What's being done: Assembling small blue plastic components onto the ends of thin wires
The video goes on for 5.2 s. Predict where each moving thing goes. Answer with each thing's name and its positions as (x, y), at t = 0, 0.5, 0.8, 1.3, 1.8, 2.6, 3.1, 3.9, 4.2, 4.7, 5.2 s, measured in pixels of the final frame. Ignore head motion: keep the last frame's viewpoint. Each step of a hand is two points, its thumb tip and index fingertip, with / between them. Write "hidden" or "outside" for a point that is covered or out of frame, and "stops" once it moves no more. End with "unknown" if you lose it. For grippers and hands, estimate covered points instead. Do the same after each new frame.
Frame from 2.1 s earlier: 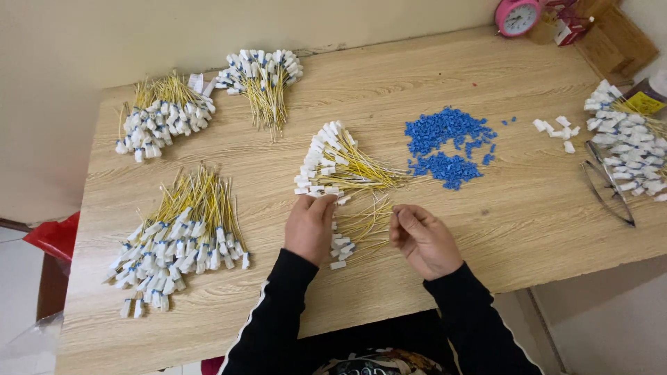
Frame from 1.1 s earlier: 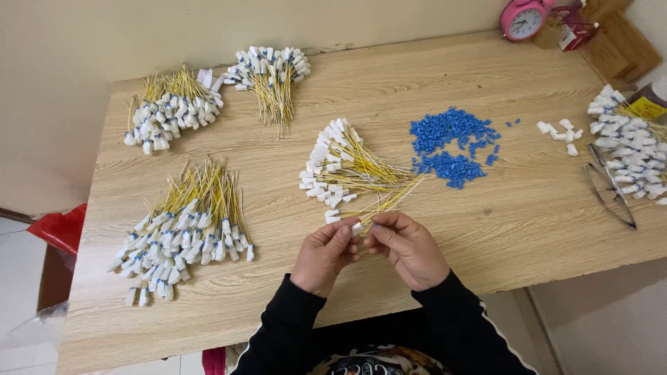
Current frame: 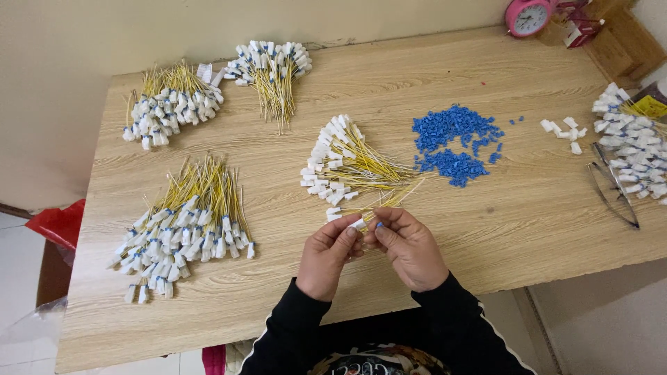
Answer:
yellow wire with white connector: (386, 206) (389, 207) (389, 207) (388, 205) (389, 204) (384, 218) (383, 221) hidden hidden hidden hidden
small blue plastic clip: (379, 224) (378, 225) (377, 224) (379, 223) (377, 222) (369, 223) (363, 223) hidden hidden hidden hidden
left hand: (355, 230)/(359, 217) (357, 232)/(361, 218) (356, 231)/(361, 219) (354, 231)/(360, 218) (353, 232)/(359, 219) (359, 232)/(363, 221) (357, 230)/(362, 221) (357, 200)/(348, 192) (352, 199)/(345, 191) (341, 209)/(339, 199) (327, 210)/(328, 199)
right hand: (378, 229)/(375, 211) (378, 232)/(375, 218) (379, 230)/(375, 218) (382, 227)/(377, 216) (374, 230)/(375, 218) (374, 231)/(371, 217) (369, 242)/(364, 220) (468, 197)/(467, 189) (462, 195)/(457, 189) (450, 198)/(451, 193) (447, 195)/(449, 198)

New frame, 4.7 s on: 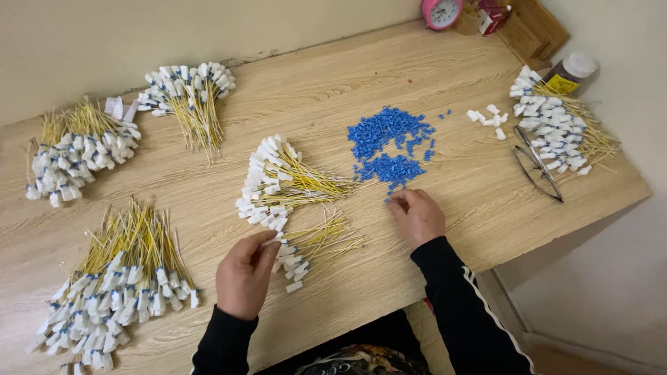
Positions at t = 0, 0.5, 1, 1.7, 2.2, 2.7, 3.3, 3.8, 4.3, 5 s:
yellow wire with white connector: (304, 213) (293, 228) (291, 226) (279, 228) (286, 230) (315, 233) (320, 217) (314, 236) (321, 222) (319, 225)
small blue plastic clip: (388, 201) (373, 207) (353, 214) (338, 232) (314, 246) (297, 258) hidden hidden (300, 243) (297, 241)
left hand: (277, 246)/(274, 235) (260, 253)/(261, 239) (254, 262)/(256, 249) (243, 272)/(240, 259) (269, 268)/(264, 249) (297, 280)/(291, 262) (289, 255)/(300, 248) (289, 254)/(297, 248) (289, 251)/(300, 249) (289, 249)/(298, 243)
right hand: (392, 205)/(392, 201) (389, 203)/(392, 205) (357, 214)/(356, 217) (339, 234)/(328, 226) (319, 255)/(312, 240) (302, 265)/(300, 254) (305, 248)/(301, 237) (301, 257)/(294, 242) stops

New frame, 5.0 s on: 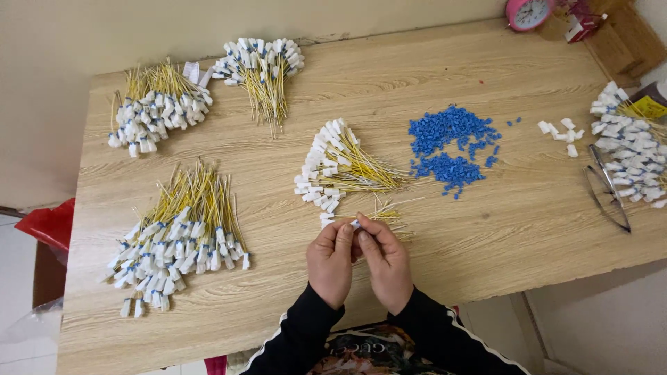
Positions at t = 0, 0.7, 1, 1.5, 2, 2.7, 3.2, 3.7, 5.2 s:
yellow wire with white connector: (382, 210) (369, 229) hidden hidden hidden hidden hidden hidden hidden
yellow wire with white connector: hidden hidden hidden hidden hidden (360, 185) (378, 198) (387, 200) hidden
small blue plastic clip: hidden hidden hidden (428, 209) hidden hidden hidden (364, 215) hidden
left hand: (349, 228)/(358, 224) (346, 244)/(346, 236) (332, 224)/(333, 216) (329, 200)/(325, 189) (337, 201)/(334, 193) (338, 196)/(339, 188) (342, 218)/(354, 211) (365, 228)/(370, 209) (323, 225)/(322, 211)
right hand: (362, 235)/(357, 218) (444, 200)/(447, 193) (440, 195)/(447, 195) (433, 210)/(430, 203) (403, 212)/(402, 210) (375, 214)/(373, 207) (361, 213)/(360, 206) (371, 216)/(364, 206) (450, 193)/(457, 196)

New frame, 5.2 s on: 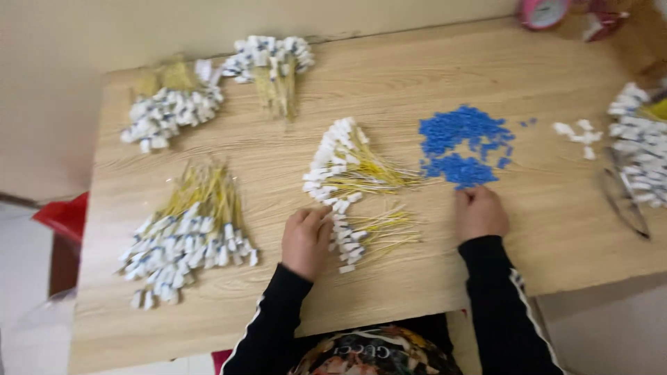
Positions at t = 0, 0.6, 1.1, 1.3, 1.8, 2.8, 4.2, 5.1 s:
yellow wire with white connector: hidden hidden (373, 192) (368, 198) (384, 198) (390, 203) hidden hidden
small blue plastic clip: hidden hidden hidden (391, 210) (383, 212) (368, 215) hidden hidden
left hand: (330, 222)/(329, 208) (358, 203)/(349, 192) (348, 201)/(345, 194) (345, 212)/(344, 203) (360, 227)/(358, 213) (366, 226)/(362, 211) (334, 208)/(329, 197) (312, 195)/(301, 179)
right hand: (458, 193)/(465, 196) (459, 200)/(468, 201) (432, 200)/(430, 194) (387, 215)/(390, 206) (369, 215)/(370, 208) (371, 230)/(370, 215) (474, 197)/(480, 191) (469, 193)/(478, 195)

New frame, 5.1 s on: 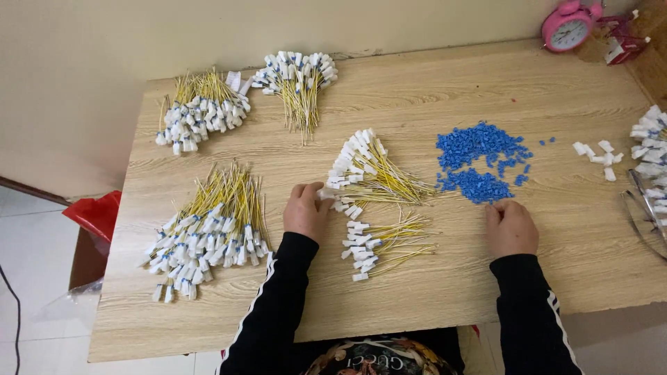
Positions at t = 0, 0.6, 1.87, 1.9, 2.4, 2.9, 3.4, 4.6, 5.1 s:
yellow wire with white connector: (356, 193) (363, 191) (406, 208) (406, 208) (389, 224) hidden hidden hidden hidden
yellow wire with white connector: hidden hidden (349, 195) (349, 195) (349, 195) (358, 191) (368, 193) (400, 207) (403, 213)
small blue plastic clip: hidden hidden hidden hidden hidden hidden (467, 209) (384, 224) (385, 225)
left hand: (331, 202)/(321, 185) (335, 194)/(331, 183) (385, 232)/(382, 219) (384, 233)/(382, 219) (359, 222)/(360, 212) (322, 203)/(324, 190) (328, 203)/(331, 192) (385, 237)/(380, 222) (384, 236)/(382, 223)
right hand: (487, 207)/(496, 210) (457, 213)/(459, 206) (389, 238)/(386, 221) (388, 239)/(387, 221) (433, 233)/(433, 217) (485, 214)/(488, 206) (477, 215)/(473, 207) (385, 227)/(387, 220) (391, 236)/(386, 219)

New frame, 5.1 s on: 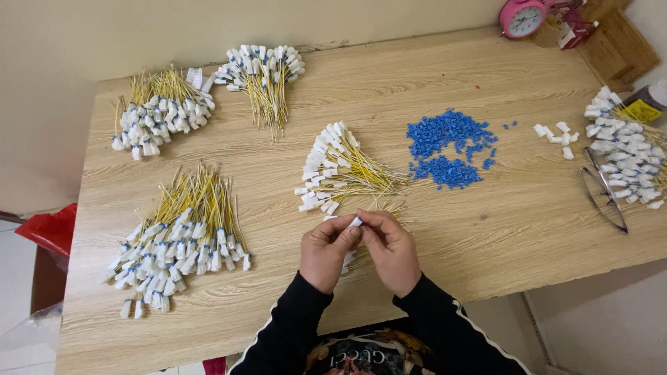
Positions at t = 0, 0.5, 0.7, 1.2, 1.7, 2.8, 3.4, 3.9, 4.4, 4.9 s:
yellow wire with white connector: hidden hidden hidden hidden hidden (299, 186) (355, 192) (364, 202) (369, 203) (380, 210)
small blue plastic clip: hidden hidden hidden hidden hidden hidden (405, 207) (372, 217) (367, 222) (362, 226)
left hand: (359, 229)/(357, 216) (366, 231)/(363, 217) (368, 230)/(365, 218) (357, 228)/(356, 217) (308, 204)/(302, 190) (285, 219)/(287, 203) (348, 231)/(346, 214) (360, 239)/(355, 217) (361, 236)/(360, 221) (361, 236)/(362, 225)
right hand: (366, 228)/(360, 212) (373, 232)/(367, 214) (373, 234)/(369, 212) (395, 214)/(394, 204) (438, 186)/(444, 188) (443, 193)/(448, 191) (408, 210)/(403, 198) (374, 223)/(372, 213) (362, 226)/(359, 220) (370, 236)/(361, 224)

